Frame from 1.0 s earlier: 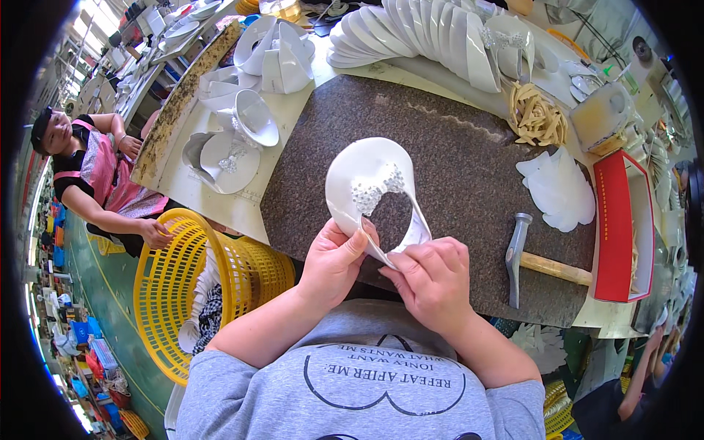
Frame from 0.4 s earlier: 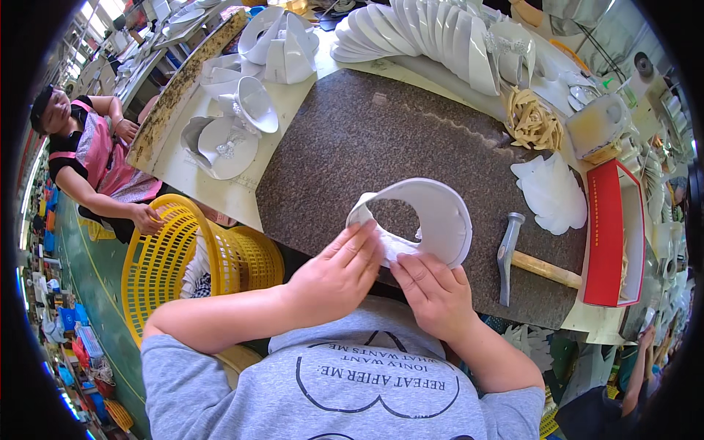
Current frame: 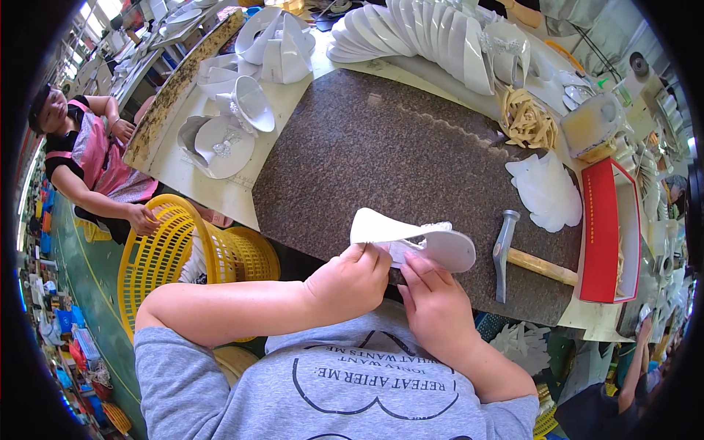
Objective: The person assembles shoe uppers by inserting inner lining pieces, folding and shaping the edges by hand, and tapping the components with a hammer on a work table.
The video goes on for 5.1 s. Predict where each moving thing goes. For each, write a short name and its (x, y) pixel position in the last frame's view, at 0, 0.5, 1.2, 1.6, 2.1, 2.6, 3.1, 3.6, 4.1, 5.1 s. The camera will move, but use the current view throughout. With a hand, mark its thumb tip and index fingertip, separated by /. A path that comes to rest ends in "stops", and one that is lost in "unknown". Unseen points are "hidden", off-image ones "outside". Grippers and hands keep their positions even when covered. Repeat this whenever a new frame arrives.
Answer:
white shoe upper with beaded bow: (412, 236) (410, 235) (415, 214) (397, 244) (398, 245) (397, 248) (403, 233) (393, 250) (402, 224) (362, 194)
hammer with wooden handle: (515, 257) (515, 257) (515, 257) (515, 257) (515, 257) (515, 257) (515, 257) (515, 257) (515, 257) (417, 225)
left hand: (370, 282)/(374, 259) (373, 277)/(372, 264) (379, 254)/(387, 229) (371, 270)/(377, 253) (366, 271)/(373, 254) (354, 276)/(365, 262) (349, 286)/(352, 277) (351, 282)/(369, 258) (376, 254)/(388, 241) (331, 200)/(329, 207)
right hand: (405, 293)/(405, 271) (402, 275)/(402, 246) (399, 252)/(403, 241) (399, 277)/(397, 259) (397, 278)/(397, 248) (395, 282)/(395, 260) (385, 273)/(384, 252) (404, 293)/(398, 264) (481, 299)/(481, 279) (416, 251)/(425, 238)

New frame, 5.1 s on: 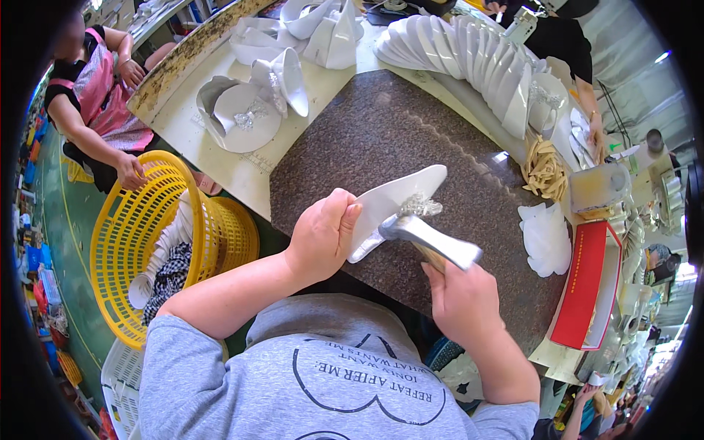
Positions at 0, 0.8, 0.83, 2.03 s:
white shoe upper with beaded bow: (391, 206) (434, 186) (437, 188) (384, 247)
hammer with wooden handle: (433, 246) (479, 235) (474, 239) (441, 275)
left hand: (358, 205)/(351, 210) (412, 179)/(407, 176) (414, 180)/(410, 177) (334, 268)/(348, 265)
right hand: (429, 272)/(439, 260) (471, 254)/(475, 244) (465, 255)/(470, 247) (437, 299)/(440, 282)

